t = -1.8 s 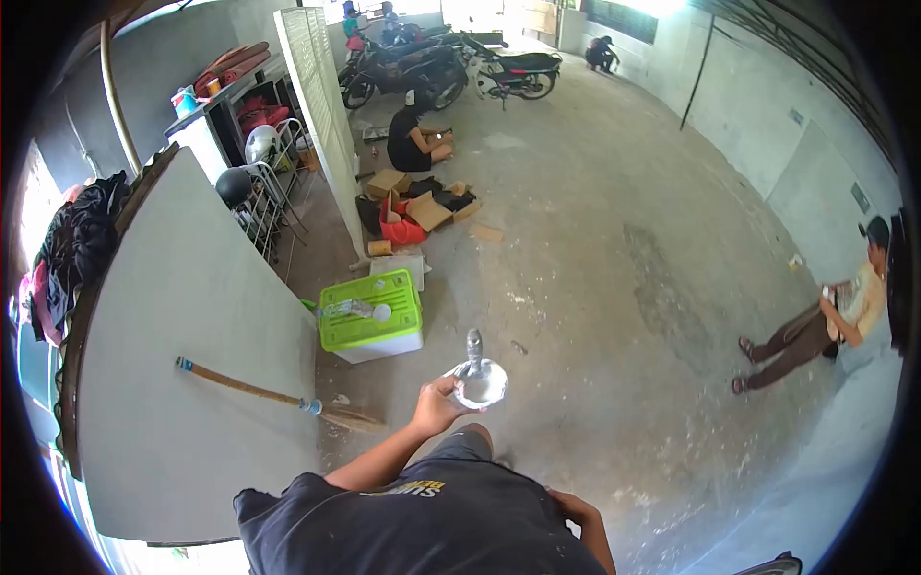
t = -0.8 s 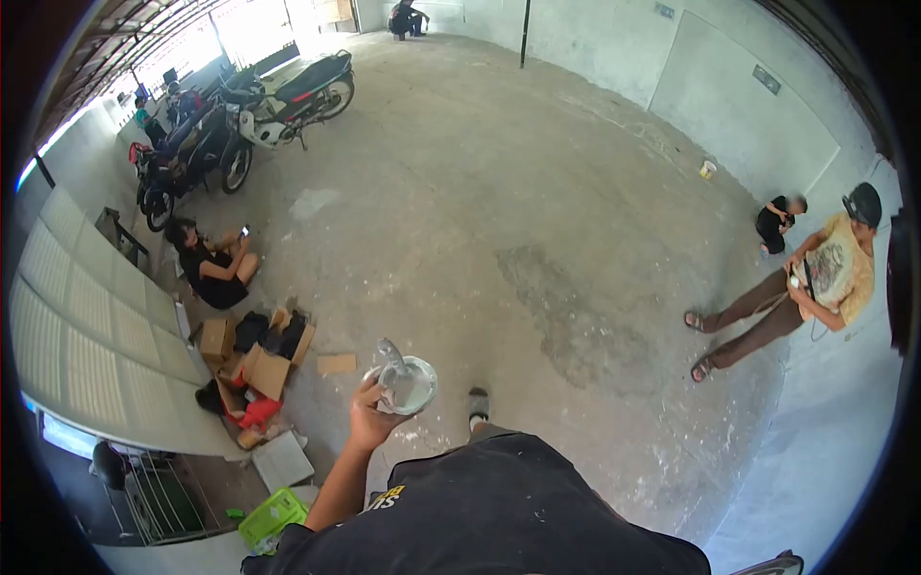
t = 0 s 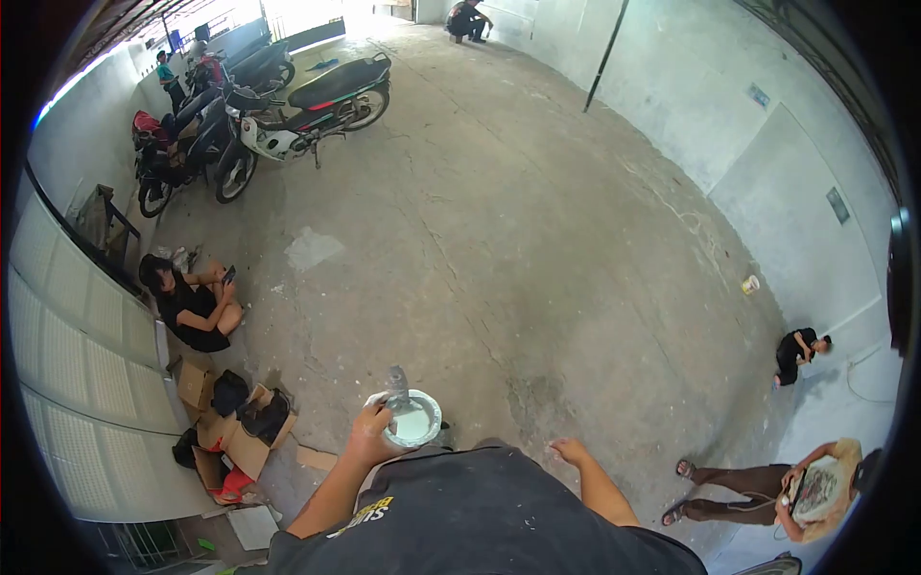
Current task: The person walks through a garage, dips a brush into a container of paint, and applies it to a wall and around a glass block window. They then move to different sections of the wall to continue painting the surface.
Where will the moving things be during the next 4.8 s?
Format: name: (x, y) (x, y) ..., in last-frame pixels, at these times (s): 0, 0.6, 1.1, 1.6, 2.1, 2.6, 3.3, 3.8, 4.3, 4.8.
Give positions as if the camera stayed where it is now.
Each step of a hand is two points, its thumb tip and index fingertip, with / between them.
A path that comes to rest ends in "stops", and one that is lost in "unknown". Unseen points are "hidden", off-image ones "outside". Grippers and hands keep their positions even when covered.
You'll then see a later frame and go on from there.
small plastic paint cup: (410, 420) (427, 178) (440, 105) (469, 56) (476, 39) (468, 26) (460, 12) (448, 11) outside outside
paintbrush with grey handle: (399, 392) (419, 160) (433, 96) (464, 49) (471, 34) (465, 23) (457, 9) (445, 9) outside outside
left hand: (416, 440)/(397, 416) (433, 192)/(421, 173) (448, 114)/(437, 104) (474, 61)/(466, 54) (481, 43)/(474, 37) (472, 30)/(467, 25) (463, 15)/(459, 11) (451, 13)/(446, 10) (447, 2)/outside outside
right hand: (549, 445)/(551, 449) (618, 145)/(613, 150) (567, 5)/(568, 10) outside/(556, 3) outside outside (495, 1)/(490, 3) outside outside outside

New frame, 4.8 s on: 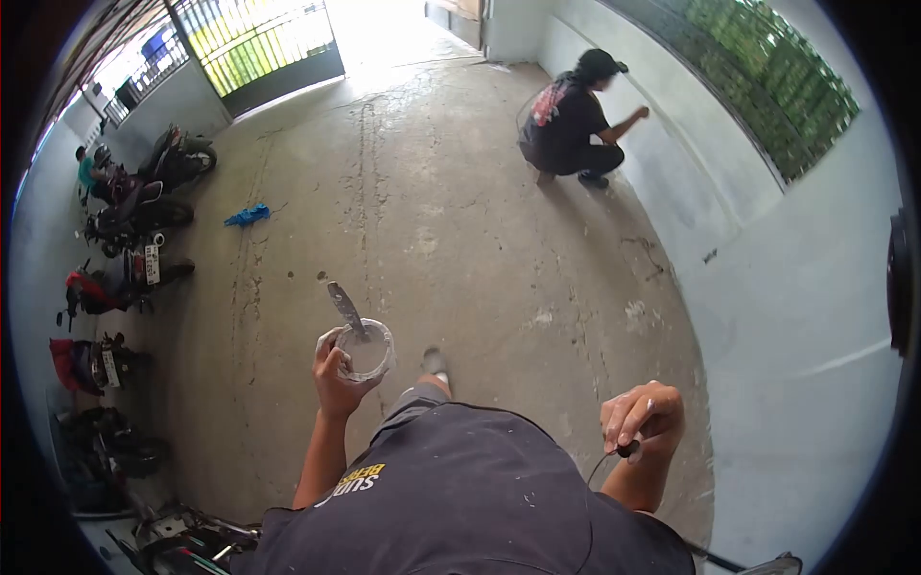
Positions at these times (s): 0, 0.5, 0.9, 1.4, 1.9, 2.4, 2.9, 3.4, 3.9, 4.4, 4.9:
small plastic paint cup: (363, 351) (384, 151) (418, 59) (429, 21) outside outside outside outside outside outside outside
paintbrush with grey handle: (350, 313) (379, 130) (413, 47) (425, 13) outside outside outside outside outside outside outside
metal gate with brown panel: (458, 17) (458, 17) (458, 17) (458, 17) (458, 17) (458, 17) (458, 17) (458, 17) (458, 17) outside outside
left hand: (379, 367)/(350, 365) (396, 166)/(373, 157) (427, 68)/(412, 61) (437, 26)/(425, 21) outside outside outside outside outside outside outside
right hand: (623, 463)/(628, 439) (572, 132)/(558, 90) (553, 50)/(545, 27) outside outside outside outside outside outside outside outside

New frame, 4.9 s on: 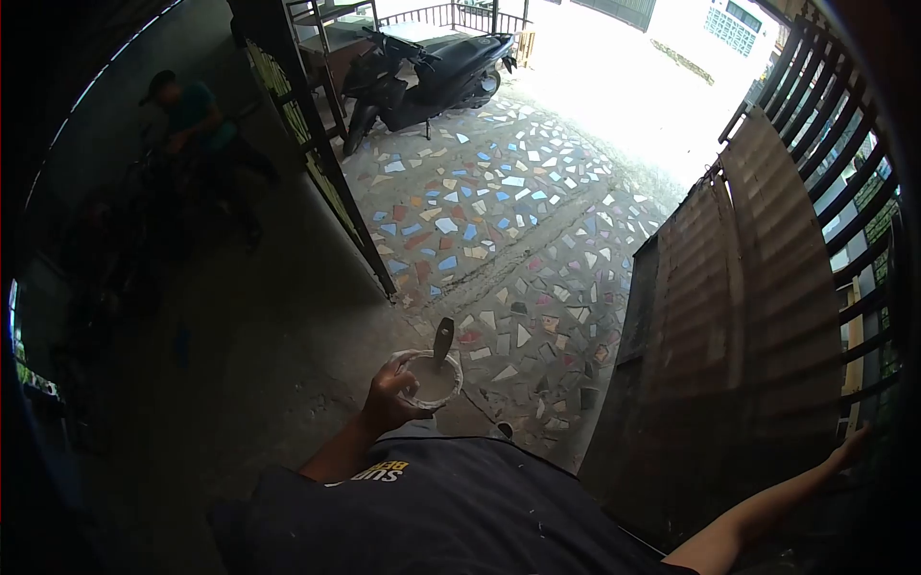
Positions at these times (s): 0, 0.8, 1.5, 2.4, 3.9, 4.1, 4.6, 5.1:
small plastic paint cup: (429, 379) (392, 373) (375, 361) (388, 552) hidden hidden hidden hidden
paintbrush with grey handle: (442, 345) (402, 335) (386, 315) (459, 514) hidden hidden hidden hidden
metal gate with brown panel: (748, 309) (676, 314) (599, 265) (649, 231) stops
left hand: (440, 409)/(414, 388) (408, 394)/(379, 381) (386, 391)/(353, 371) outside/(348, 544) unknown
right hand: (862, 425)/(858, 430) (854, 446)/(844, 479) unknown

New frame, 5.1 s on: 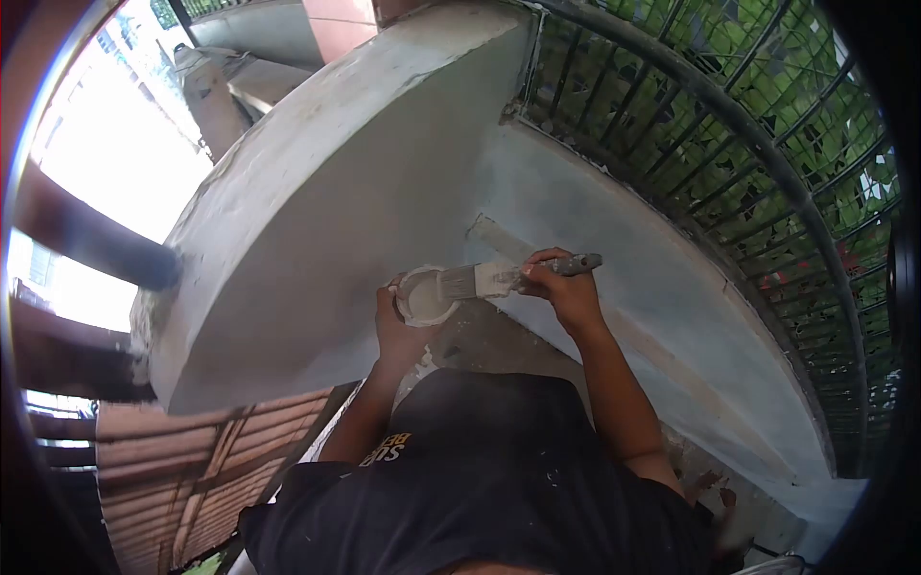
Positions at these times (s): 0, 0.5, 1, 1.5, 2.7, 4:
small plastic paint cup: (426, 296) (449, 258) (460, 266) (463, 275) (479, 272) (617, 334)
paintbrush with grey handle: (515, 276) (573, 125) (577, 63) (564, 79) (577, 192) (773, 399)
left hand: (450, 316)/(408, 286) (461, 281)/(434, 239) (475, 286)/(443, 246) (477, 297)/(449, 252) (491, 299)/(473, 250) (616, 365)/(615, 303)
right hand: (531, 268)/(532, 262) (584, 124)/(581, 123) (573, 55)/(578, 57) (556, 73)/(564, 69) (571, 215)/(577, 204) (767, 409)/(768, 407)

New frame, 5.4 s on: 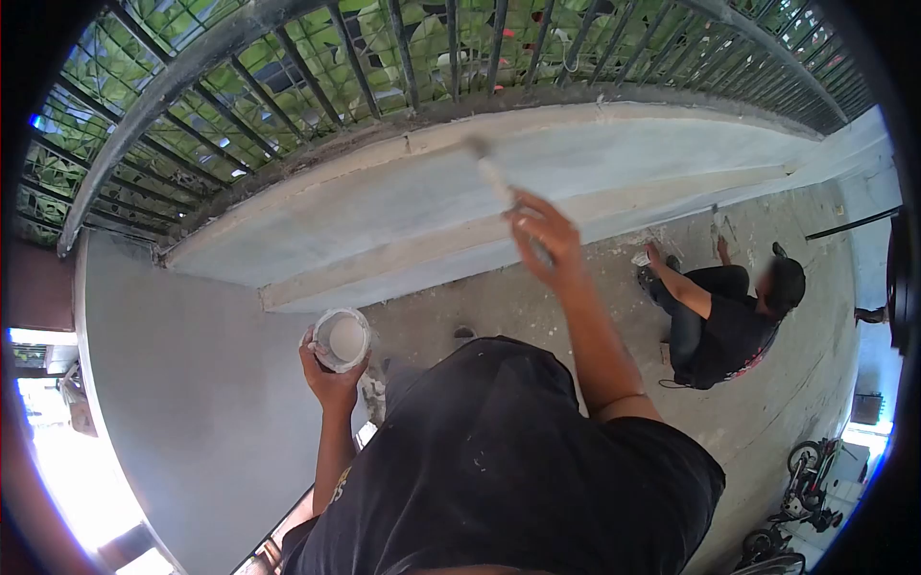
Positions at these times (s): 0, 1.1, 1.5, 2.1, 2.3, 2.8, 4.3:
small plastic paint cup: (341, 339) (356, 328) (362, 321) (361, 316) (367, 308) (368, 308) (368, 328)
paintbrush with grey handle: (507, 194) (557, 190) (460, 271) (438, 283) (438, 280) (561, 174) (560, 184)
left hand: (367, 353)/(313, 328) (384, 346)/(327, 314) (388, 335)/(329, 309) (390, 326)/(336, 317) (393, 322)/(339, 309) (392, 322)/(338, 303) (391, 344)/(339, 318)
right hand: (520, 228)/(515, 217) (575, 211)/(576, 205) (485, 271)/(481, 273) (454, 274)/(451, 271) (459, 275)/(455, 269) (579, 188)/(580, 181) (565, 208)/(566, 198)

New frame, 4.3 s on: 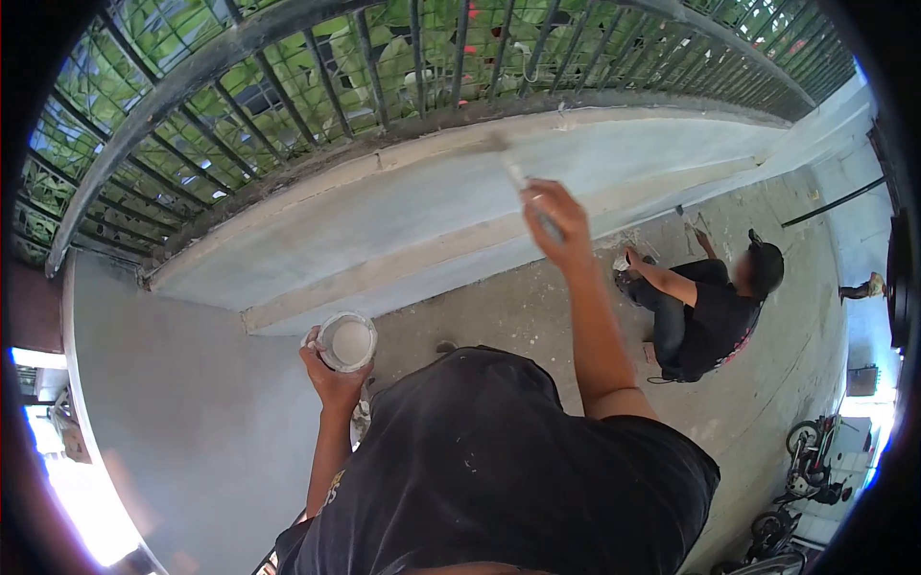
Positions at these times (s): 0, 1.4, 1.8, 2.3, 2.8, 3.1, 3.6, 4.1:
small plastic paint cup: (347, 342) (360, 348) (351, 355) (348, 355) (350, 348) (338, 348) (327, 369) (320, 420)
paintbrush with grey handle: (522, 184) (457, 199) (592, 176) (506, 199) (493, 236) (497, 194) (509, 238) (508, 229)
left hand: (371, 357)/(318, 333) (383, 363)/(336, 350) (375, 371)/(327, 359) (370, 372)/(318, 345) (374, 363)/(322, 339) (362, 361)/(312, 348) (348, 384)/(297, 351) (343, 428)/(298, 412)
right hand: (529, 207)/(528, 197) (471, 238)/(463, 226) (598, 186)/(595, 184) (525, 201)/(520, 198) (508, 237)/(504, 235) (524, 207)/(518, 202) (518, 235)/(517, 234) (509, 235)/(507, 230)

